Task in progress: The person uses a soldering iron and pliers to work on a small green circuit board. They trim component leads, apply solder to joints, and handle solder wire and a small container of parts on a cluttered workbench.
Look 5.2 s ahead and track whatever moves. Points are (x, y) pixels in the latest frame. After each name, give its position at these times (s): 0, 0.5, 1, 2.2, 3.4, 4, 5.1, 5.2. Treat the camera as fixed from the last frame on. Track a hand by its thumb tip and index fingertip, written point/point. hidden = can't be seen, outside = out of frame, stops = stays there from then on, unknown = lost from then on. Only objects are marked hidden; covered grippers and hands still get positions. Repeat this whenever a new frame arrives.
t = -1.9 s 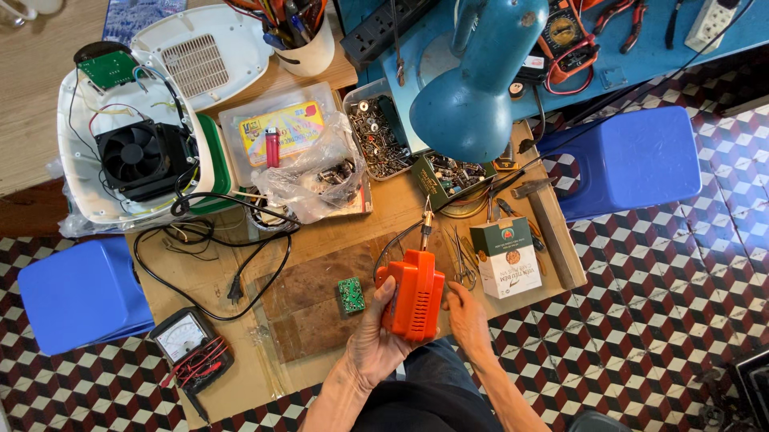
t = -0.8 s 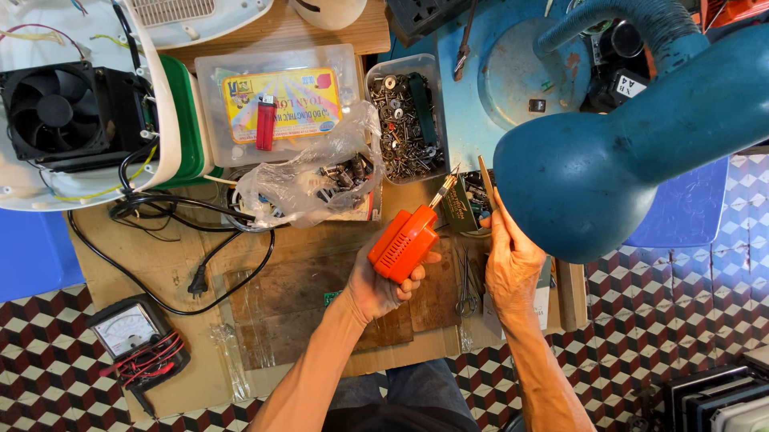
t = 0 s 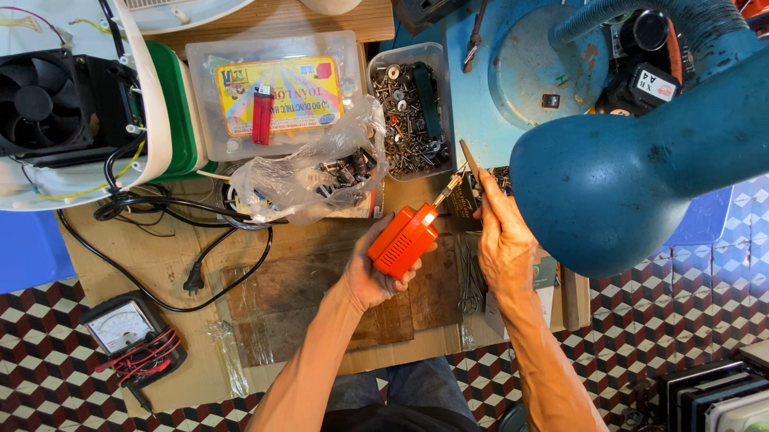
orange soldering gun: (404, 241) (403, 238) (423, 246) (423, 246) (416, 244) (401, 248) (411, 291) (430, 302)
thin metal file: (471, 162) (462, 152) (484, 174) (467, 158) (466, 178) hidden hidden hidden
left hand: (384, 214)/(430, 244) (382, 215)/(432, 246) (394, 229)/(427, 243) (394, 227)/(427, 237) (383, 229)/(412, 231) (414, 268)/(404, 239) (406, 299)/(403, 265) (442, 310)/(425, 270)
right hand: (488, 201)/(485, 171) (479, 191)/(473, 161) (483, 211)/(489, 183) (472, 195)/(477, 168) (476, 210)/(480, 183) (503, 199)/(495, 204) (530, 291)/(522, 299) (561, 275)/(557, 281)

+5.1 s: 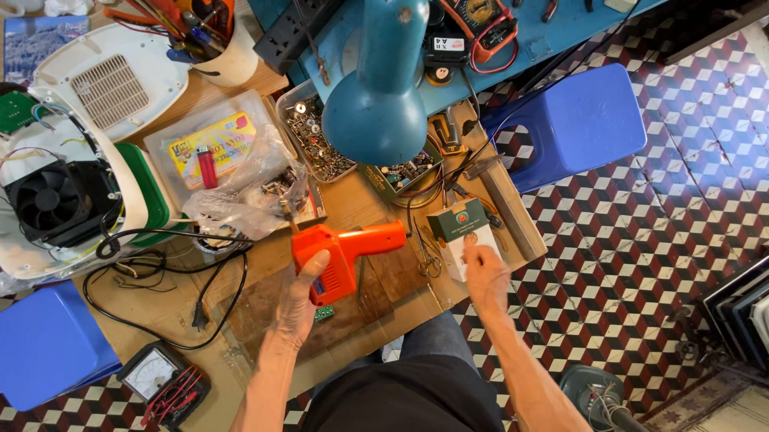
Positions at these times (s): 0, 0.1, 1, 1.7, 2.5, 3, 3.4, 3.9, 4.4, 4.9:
orange soldering gun: (333, 259) (347, 262) (379, 252) (364, 243) (387, 259) (400, 271) (402, 277) (381, 265) stops
yellow-handled long-nose pliers: (487, 209) (487, 209) (480, 216) (528, 238) (444, 183) (444, 176) (443, 177) (438, 203) (429, 208) (424, 206)
left hand: (322, 261)/(326, 244) (350, 261)/(343, 241) (401, 254)/(366, 239) (385, 249)/(350, 231) (408, 271)/(375, 250) (416, 272)/(394, 266) (411, 268)/(399, 265) (407, 271)/(366, 249) stops
right hand: (467, 247)/(469, 258) (493, 226)/(496, 234) (483, 235)/(484, 233) (522, 243)/(512, 231) (432, 186)/(420, 191) (431, 185)/(420, 190) (432, 186)/(422, 190) (440, 219)/(434, 213) (430, 222)/(432, 222) (427, 221)/(425, 220)

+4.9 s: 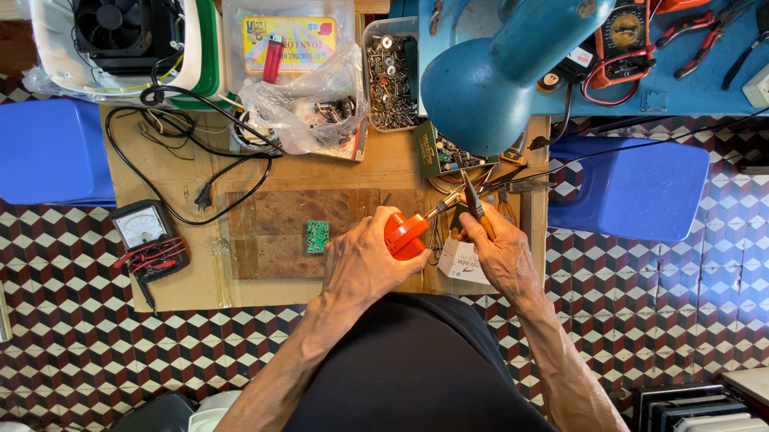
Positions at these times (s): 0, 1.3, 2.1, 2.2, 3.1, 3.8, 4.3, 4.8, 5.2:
orange soldering gun: (406, 235) (405, 236) (405, 237) (406, 238) (405, 241) (445, 260) (470, 281) (531, 259) (536, 248)
yellow-handled long-nose pliers: (473, 203) (475, 204) (477, 206) (478, 206) (512, 240) (512, 240) (512, 240) hidden hidden
left hand: (427, 255)/(398, 218) (427, 256)/(398, 223) (427, 257)/(398, 222) (426, 258)/(398, 222) (432, 259)/(387, 217) (462, 262)/(418, 234) (408, 190)/(433, 184) (418, 182)/(437, 181) (420, 177)/(441, 173)
right hand: (467, 218)/(463, 215) (467, 216)/(465, 214) (469, 219)/(465, 219) (469, 220)/(466, 215) (484, 266)/(487, 228) (453, 252)/(441, 234) (475, 270)/(456, 242) (473, 274)/(477, 253) (485, 268)/(480, 251)

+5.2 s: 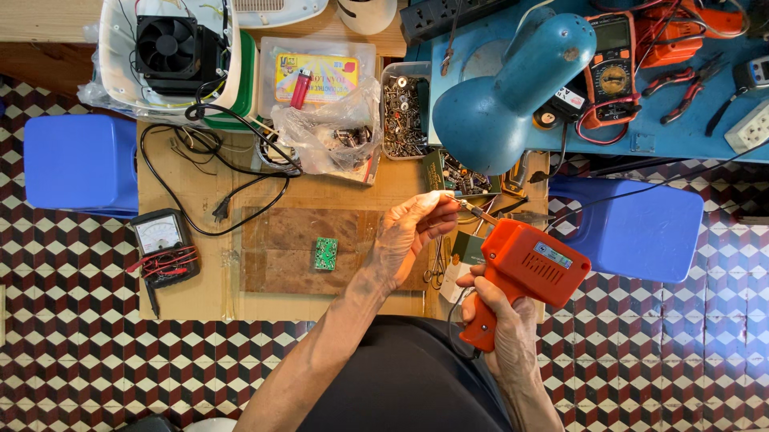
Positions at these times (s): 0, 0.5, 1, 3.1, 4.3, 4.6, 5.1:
orange soldering gun: (530, 266) (534, 272) (527, 259) (527, 270) (456, 296) (451, 314) (513, 315)
small green circuit board: (324, 253) (324, 253) (324, 253) (324, 253) (294, 230) (290, 238) (318, 238)
left hand: (427, 197)/(446, 195) (428, 199)/(443, 195) (443, 200)/(451, 193) (462, 344)/(488, 363) (287, 234)/(293, 229) (287, 233)/(296, 234) (323, 253)/(307, 214)
right hand: (483, 282)/(478, 268) (480, 284)/(481, 267) (507, 278)/(488, 273) (493, 284)/(503, 277) (418, 314)/(421, 306) (414, 322)/(418, 317) (471, 313)/(467, 309)

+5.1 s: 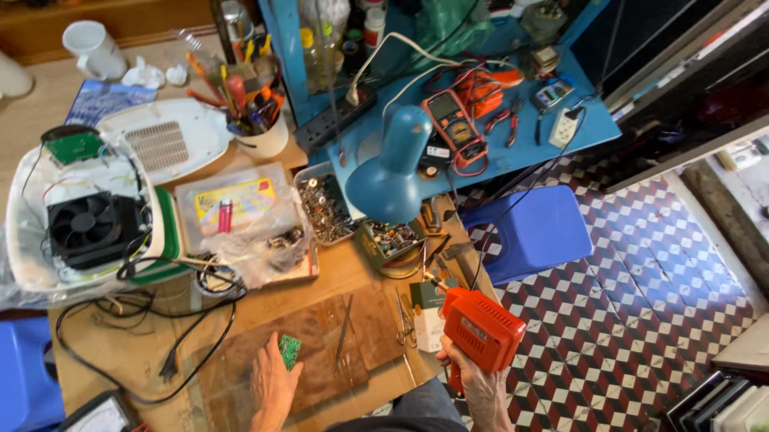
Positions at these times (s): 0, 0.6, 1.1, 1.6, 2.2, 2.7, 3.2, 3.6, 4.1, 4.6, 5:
orange soldering gun: (482, 329) (508, 280) (514, 272) (516, 268) (516, 291) (532, 280) (536, 296) (481, 312) (411, 346) (408, 343) (405, 336)
blue desk lamp: (388, 178) (388, 179) (378, 176) (372, 184) stops
small round tin of parts: hidden (411, 129) (411, 129) (411, 129) hidden hidden (543, 145) (369, 338) (361, 349) stops
clear plastic bag of components: (256, 250) (256, 250) (256, 250) (256, 250) (256, 250) (256, 250) (256, 250) (256, 250) (274, 245) (307, 256) (340, 260)
left hand: (299, 365)/(270, 333) (429, 174)/(375, 120) (414, 165)/(379, 127) (485, 148)/(481, 113) (417, 127)/(399, 122) (405, 125)/(393, 116) (537, 173)/(526, 134) (378, 348)/(365, 322) (298, 273)/(247, 245) (309, 269)/(298, 281) (338, 269)/(336, 272)
right hand: (450, 345)/(445, 344) (480, 296)/(475, 294) (489, 282)/(484, 289) (489, 278)/(483, 285) (492, 294)/(491, 286) (509, 297)/(499, 285) (508, 300)/(510, 279) (471, 326)/(479, 304) (438, 352)/(427, 322) (434, 347)/(423, 319) (418, 343)/(419, 317)

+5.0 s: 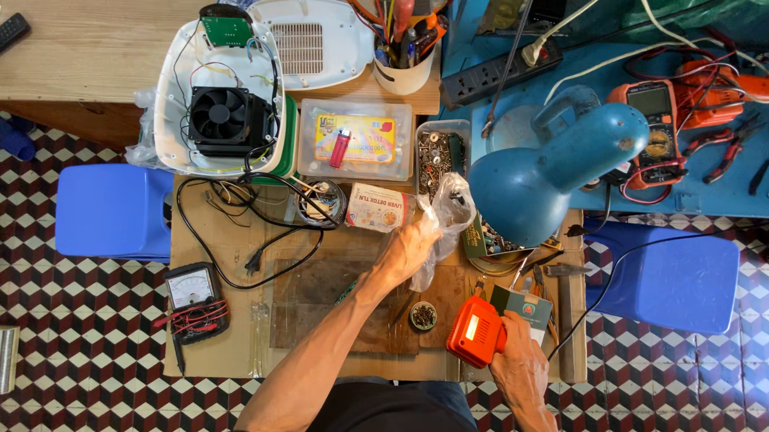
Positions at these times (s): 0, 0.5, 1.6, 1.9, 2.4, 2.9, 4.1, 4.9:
orange soldering gun: (477, 330) (473, 327) (459, 313) (458, 315) (462, 314) (464, 317) (459, 282) (473, 284)
clear plastic bag of components: (442, 224) (432, 138) (235, 228) (231, 220) stops
white and red cardboard box lid: (377, 208) (377, 208) (377, 208) (377, 208) (392, 211) (402, 199) (301, 279) (301, 279)
blue solder wire spool: hidden hidden hidden hidden hidden hidden (409, 208) (407, 280)
left hand: (436, 232)/(432, 233) (433, 148)/(432, 146) (245, 243)/(231, 238) (367, 255)/(361, 217) (379, 238)/(385, 188) (395, 234)/(392, 172) (400, 217)/(403, 201) (410, 294)/(402, 254)
right hand: (488, 343)/(501, 319) (487, 342)/(499, 316) (471, 330)/(482, 305) (479, 334)/(483, 302) (484, 336)/(488, 303) (484, 337)/(490, 306) (440, 296)/(448, 289) (449, 295)/(452, 297)

